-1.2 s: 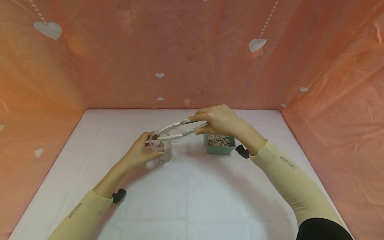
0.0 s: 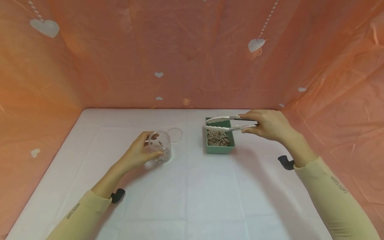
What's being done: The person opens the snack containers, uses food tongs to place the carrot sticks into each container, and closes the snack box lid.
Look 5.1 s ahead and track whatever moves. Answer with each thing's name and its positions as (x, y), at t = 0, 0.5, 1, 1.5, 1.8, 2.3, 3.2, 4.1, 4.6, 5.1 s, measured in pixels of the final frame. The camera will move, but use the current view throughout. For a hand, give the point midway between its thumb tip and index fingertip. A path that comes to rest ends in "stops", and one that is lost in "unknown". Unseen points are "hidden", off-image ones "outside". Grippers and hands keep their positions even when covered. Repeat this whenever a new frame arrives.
white-tipped metal food tongs: (233, 123) (234, 130) (233, 130) (232, 130) (232, 129) (232, 130) (236, 127) (211, 122) (189, 125) (184, 130)
small bunch of brownish snack sticks: hidden hidden hidden hidden hidden (214, 136) (215, 132) (181, 126) (160, 132) (156, 138)
right hand: (240, 125) (241, 130) (239, 130) (237, 130) (238, 130) (238, 130) (244, 129) (218, 124) (198, 126) (191, 130)

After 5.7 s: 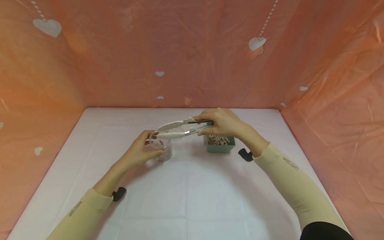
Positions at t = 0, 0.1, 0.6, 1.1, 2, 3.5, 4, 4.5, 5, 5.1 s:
white-tipped metal food tongs: (185, 128) (188, 125) (216, 116) (235, 124) (231, 128) (233, 128) (238, 125) (230, 120) (206, 121) (202, 122)
small bunch of brownish snack sticks: hidden hidden hidden hidden hidden (212, 131) (213, 126) (201, 121) (176, 124) (172, 125)
right hand: (194, 128) (196, 126) (224, 119) (241, 126) (236, 129) (240, 130) (246, 128) (238, 121) (215, 123) (210, 124)

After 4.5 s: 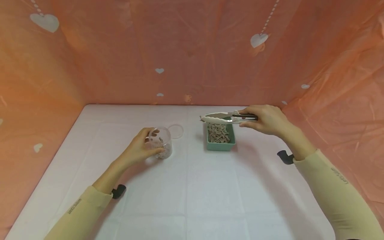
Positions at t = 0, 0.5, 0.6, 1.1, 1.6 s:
white-tipped metal food tongs: (230, 118) (206, 119) (203, 120) (186, 127) (183, 130)
small bunch of brownish snack sticks: (202, 119) (176, 122) (172, 123) (156, 132) hidden
right hand: (239, 120) (215, 121) (211, 122) (195, 128) (192, 130)

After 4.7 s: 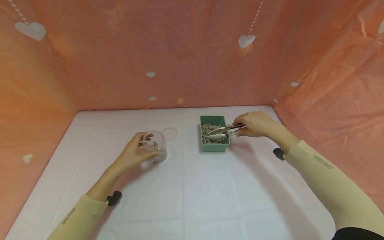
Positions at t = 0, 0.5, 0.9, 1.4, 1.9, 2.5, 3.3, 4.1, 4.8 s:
white-tipped metal food tongs: (227, 131) (229, 131) (235, 127) (236, 124) (217, 120) (185, 125) (178, 130) (221, 116) (230, 126)
small bunch of brownish snack sticks: (207, 137) (209, 136) (210, 131) (209, 125) (188, 123) (155, 132) hidden hidden hidden
right hand: (234, 131) (237, 132) (243, 128) (244, 126) (226, 122) (194, 126) (187, 129) (229, 119) (237, 127)

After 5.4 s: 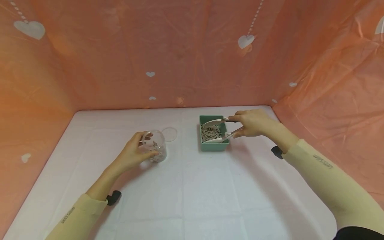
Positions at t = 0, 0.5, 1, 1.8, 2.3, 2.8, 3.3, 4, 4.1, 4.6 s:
white-tipped metal food tongs: (225, 129) (224, 130) (224, 131) (226, 129) (230, 126) (232, 128) (233, 127) (230, 121) (226, 120) (206, 120)
small bunch of brownish snack sticks: hidden hidden (205, 135) (205, 134) (206, 132) (208, 132) (208, 131) (200, 124) (197, 122) (174, 123)
right hand: (229, 129) (229, 129) (231, 131) (234, 129) (238, 128) (240, 130) (241, 129) (238, 123) (235, 123) (216, 122)

